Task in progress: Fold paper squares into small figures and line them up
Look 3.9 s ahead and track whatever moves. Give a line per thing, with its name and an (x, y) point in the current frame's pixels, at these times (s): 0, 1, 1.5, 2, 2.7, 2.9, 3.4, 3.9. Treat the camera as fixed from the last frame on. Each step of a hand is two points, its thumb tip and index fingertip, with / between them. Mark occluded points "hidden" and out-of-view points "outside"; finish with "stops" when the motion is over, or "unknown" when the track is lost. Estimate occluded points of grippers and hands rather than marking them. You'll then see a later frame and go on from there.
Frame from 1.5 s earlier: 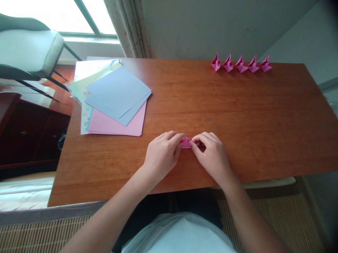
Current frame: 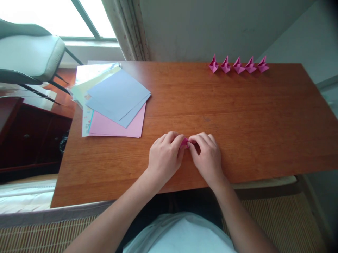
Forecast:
pink folded origami paper: (185, 143) (183, 143) (184, 143) (185, 142) (186, 143) (187, 143) (189, 145) (192, 143)
left hand: (182, 143)/(184, 140) (177, 142)/(182, 140) (179, 143)/(181, 140) (179, 143)/(181, 139) (180, 142)/(182, 138) (180, 142)/(181, 138) (183, 146)/(184, 147) (183, 148)/(186, 147)
right hand: (189, 142)/(188, 145) (189, 142)/(189, 145) (189, 142)/(188, 144) (191, 146)/(188, 144) (201, 147)/(191, 143) (193, 146)/(194, 143) (197, 148)/(196, 148) (199, 148)/(200, 145)

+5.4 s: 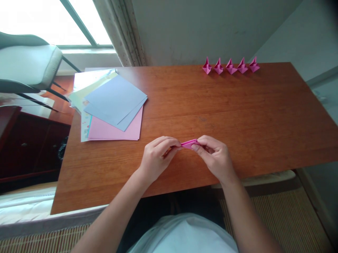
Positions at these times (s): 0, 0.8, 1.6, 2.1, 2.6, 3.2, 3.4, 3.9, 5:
pink folded origami paper: (189, 144) (188, 145) (184, 145) (182, 144) (180, 147) (180, 146) (180, 145) (178, 145) (181, 154)
left hand: (178, 146)/(180, 148) (181, 149)/(179, 151) (180, 150)/(180, 151) (181, 150)/(181, 151) (182, 151)/(180, 153) (179, 144)/(180, 143) (179, 143)/(178, 143) (176, 143)/(174, 145) (181, 149)/(178, 153)
right hand: (192, 146)/(190, 149) (191, 147)/(190, 151) (182, 151)/(180, 148) (188, 148)/(183, 147) (186, 152)/(182, 149) (188, 146)/(184, 142) (188, 145)/(185, 138) (181, 150)/(178, 149) (184, 149)/(183, 155)

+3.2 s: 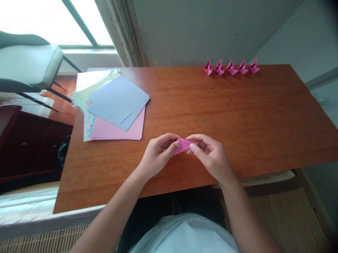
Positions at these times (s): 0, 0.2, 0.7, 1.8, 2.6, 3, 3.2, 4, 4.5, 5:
pink folded origami paper: (182, 145) (182, 144) (181, 145) (183, 154) (185, 142) (183, 139) (185, 138) (181, 145) stops
left hand: (182, 144)/(182, 142) (182, 143)/(180, 142) (179, 143)/(177, 145) (184, 149)/(181, 153) (184, 144)/(182, 145) (182, 142)/(181, 133) (183, 146)/(183, 134) stops
right hand: (190, 145)/(187, 142) (191, 145)/(188, 138) (184, 149)/(181, 148) (187, 149)/(186, 155) (190, 142)/(185, 139) (185, 144)/(183, 136) (188, 145)/(184, 136) (189, 147)/(181, 140) (189, 147)/(180, 142) (185, 144)/(183, 143)

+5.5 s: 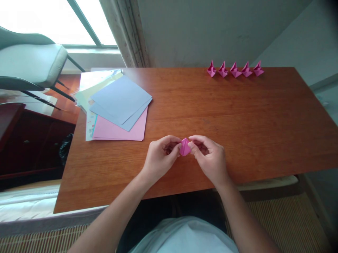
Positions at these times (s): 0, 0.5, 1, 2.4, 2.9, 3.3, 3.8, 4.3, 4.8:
left hand: (183, 146)/(183, 146) (180, 143)/(180, 137) (179, 149)/(185, 147) (178, 145)/(179, 143) (178, 144)/(179, 143) (179, 143)/(178, 146) (179, 144)/(179, 143) (179, 147)/(181, 148) (183, 149)/(183, 141)
right hand: (190, 145)/(188, 141) (188, 149)/(182, 144) (194, 149)/(186, 146) (185, 145)/(187, 149) (184, 142)/(188, 149) (184, 141)/(189, 148) (185, 145)/(188, 147) (190, 148)/(188, 149) (186, 150)/(187, 142)

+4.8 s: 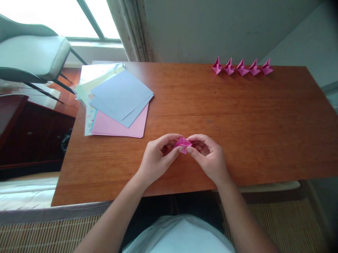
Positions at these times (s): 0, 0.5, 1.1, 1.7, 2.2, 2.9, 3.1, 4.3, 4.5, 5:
left hand: (183, 148)/(183, 140) (183, 148)/(183, 144) (182, 146)/(182, 138) (183, 148)/(182, 140) (184, 152)/(185, 144) (184, 148)/(183, 141) (183, 148)/(183, 142) (182, 148)/(179, 149) (183, 148)/(181, 141) (183, 147)/(181, 146)
right hand: (186, 149)/(187, 141) (184, 148)/(185, 145) (188, 144)/(188, 141) (187, 147)/(185, 143) (190, 152)/(184, 147) (187, 149)/(185, 150) (186, 148)/(184, 144) (190, 145)/(190, 147) (189, 146)/(188, 149) (184, 147)/(182, 145)

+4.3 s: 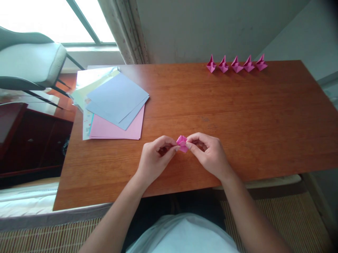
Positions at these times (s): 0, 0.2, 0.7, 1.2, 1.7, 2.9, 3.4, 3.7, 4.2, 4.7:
pink folded origami paper: (182, 143) (180, 145) (178, 146) (179, 147) (179, 146) (175, 146) stops
left hand: (179, 148)/(176, 149) (180, 148)/(177, 141) (180, 147)/(178, 146) (180, 148)/(178, 146) (179, 146)/(177, 145) (177, 147)/(172, 156) (175, 145)/(172, 157) (176, 145)/(172, 157) (182, 150)/(177, 157) (183, 148)/(177, 155)
right hand: (187, 144)/(186, 146) (186, 145)/(185, 148) (181, 147)/(178, 145) (178, 147)/(179, 146) (178, 145)/(179, 143) (177, 149)/(179, 146) (178, 149)/(180, 146) (178, 150)/(179, 148) (178, 150)/(180, 150) (179, 146)/(180, 150)

